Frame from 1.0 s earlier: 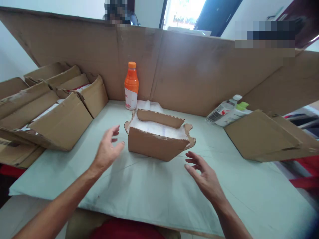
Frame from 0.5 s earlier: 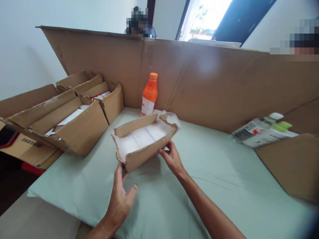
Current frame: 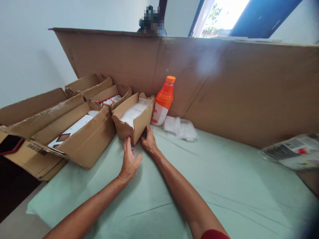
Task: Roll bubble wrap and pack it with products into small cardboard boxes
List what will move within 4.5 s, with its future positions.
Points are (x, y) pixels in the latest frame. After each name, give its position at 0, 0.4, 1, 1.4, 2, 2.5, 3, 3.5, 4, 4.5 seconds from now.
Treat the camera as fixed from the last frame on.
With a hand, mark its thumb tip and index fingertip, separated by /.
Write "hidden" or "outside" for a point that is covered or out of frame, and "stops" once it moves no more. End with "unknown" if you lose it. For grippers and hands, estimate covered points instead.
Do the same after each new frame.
small cardboard box lined with bubble wrap: (135, 118) (131, 110) (132, 114) stops
small cardboard box with white product carton: (310, 183) (310, 183) (310, 183) (310, 183) outside hidden outside (196, 179) (186, 173) (181, 172)
left hand: (140, 154)/(130, 137) (138, 143)/(132, 130) (136, 144)/(132, 134) (155, 180)/(154, 167) outside outside/(191, 235) outside/(158, 212) (159, 186)/(153, 172) (153, 183)/(150, 172) (154, 183)/(148, 173)
right hand: (142, 138)/(144, 124) (138, 136)/(139, 128) (135, 148)/(137, 141) (162, 220)/(160, 206) outside outside outside (224, 210)/(208, 199) (189, 132)/(179, 126) (224, 167)/(219, 160)

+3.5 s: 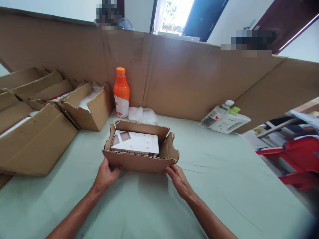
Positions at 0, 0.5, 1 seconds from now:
right hand: (165, 165)/(159, 162) (148, 116)/(140, 113) (173, 137)/(170, 133)

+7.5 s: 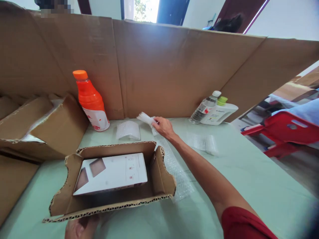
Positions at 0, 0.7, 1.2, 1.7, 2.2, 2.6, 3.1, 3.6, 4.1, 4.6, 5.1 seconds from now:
small cardboard box with white product carton: (115, 181) (110, 180) (115, 179) (119, 178) (116, 175) (115, 177) (130, 154) stops
bubble wrap strip: (203, 143) (203, 143) (203, 143) (203, 143) (203, 143) (203, 143) (203, 143) (206, 141) (205, 140) (205, 180) outside
long bubble wrap sheet: (177, 174) (175, 175) (151, 130) (131, 127) (135, 125) (135, 125) (135, 125) hidden hidden hidden hidden
small bubble wrap piece: (148, 121) (140, 125) hidden hidden hidden hidden hidden hidden hidden hidden hidden
left hand: (97, 207)/(92, 198) (97, 207)/(91, 200) (99, 207)/(93, 201) (99, 205)/(95, 197) (98, 206)/(91, 196) (101, 207)/(96, 193) (114, 183)/(106, 169) (107, 236)/(105, 215) outside outside/(137, 235) outside/(156, 237)
right hand: (153, 123)/(151, 120) (166, 155)/(168, 148) (153, 121)/(146, 116) (144, 123)/(139, 117) unknown

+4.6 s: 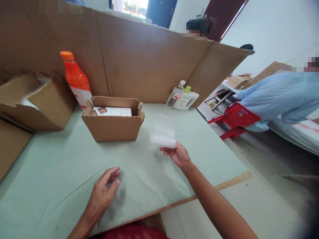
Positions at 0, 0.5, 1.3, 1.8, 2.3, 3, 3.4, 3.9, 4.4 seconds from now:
small cardboard box with white product carton: (114, 119) (114, 119) (114, 119) (116, 118) (108, 121) (105, 120) stops
bubble wrap strip: (164, 135) (137, 168) (150, 153) (149, 155) (149, 155) (149, 155) (149, 150) (147, 163) (148, 163)
left hand: (118, 178)/(118, 169) (128, 179)/(129, 166) (147, 215)/(148, 215) (102, 136)/(92, 125) (93, 145)/(77, 136) (97, 148)/(82, 137) (110, 174)/(112, 166) (131, 197)/(136, 177) (133, 185)/(137, 170)
right hand: (169, 141)/(165, 140) (144, 165)/(143, 170) (161, 128)/(159, 126) (137, 135)/(138, 124) (131, 134)/(130, 127) (134, 140)/(132, 126) (155, 186)/(150, 169) (153, 189)/(149, 191) (154, 200)/(150, 192)

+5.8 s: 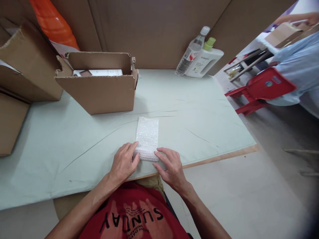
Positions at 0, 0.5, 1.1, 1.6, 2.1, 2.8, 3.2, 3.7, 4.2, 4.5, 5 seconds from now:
small cardboard box with white product carton: (99, 83) (99, 83) (99, 83) (99, 83) (99, 83) (99, 83) (99, 83) (105, 83) (84, 104) (8, 117) outside
bubble wrap strip: (148, 141) (146, 146) (140, 151) (140, 155) (135, 153) (129, 60) (127, 71) outside stops
left hand: (137, 153)/(139, 143) (136, 157)/(140, 145) (134, 157)/(128, 143) (136, 162)/(130, 140) (120, 165)/(129, 138) (98, 124)/(102, 118) (98, 124)/(102, 119) (81, 105)/(72, 92) (78, 141)/(63, 129) (43, 156)/(12, 151) (48, 147)/(19, 142)
right hand: (155, 160)/(152, 152) (156, 160)/(154, 152) (148, 156)/(145, 150) (142, 158)/(142, 152) (139, 148)/(139, 144) (137, 55)/(140, 56) (129, 70)/(125, 69) (133, 95)/(134, 85) (116, 105)/(117, 101) (60, 108)/(55, 94) (69, 124)/(58, 111)

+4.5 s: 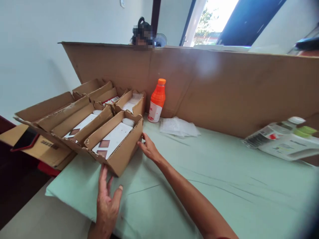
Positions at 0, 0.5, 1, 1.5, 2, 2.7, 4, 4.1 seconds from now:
small cardboard box with white product carton: (116, 141) (112, 134) (107, 134) stops
left hand: (118, 182)/(104, 166) (118, 172)/(107, 158) (118, 177)/(110, 162) (126, 199)/(117, 181) (126, 205)/(119, 184) (126, 210)/(122, 186) (120, 212)/(126, 197) (122, 203)/(127, 187)
right hand: (138, 143)/(138, 132) (131, 155)/(130, 142) (129, 156)/(129, 143) (123, 182)/(122, 168) (157, 187)/(155, 174) (252, 238)/(265, 234) outside (236, 232)/(231, 224)

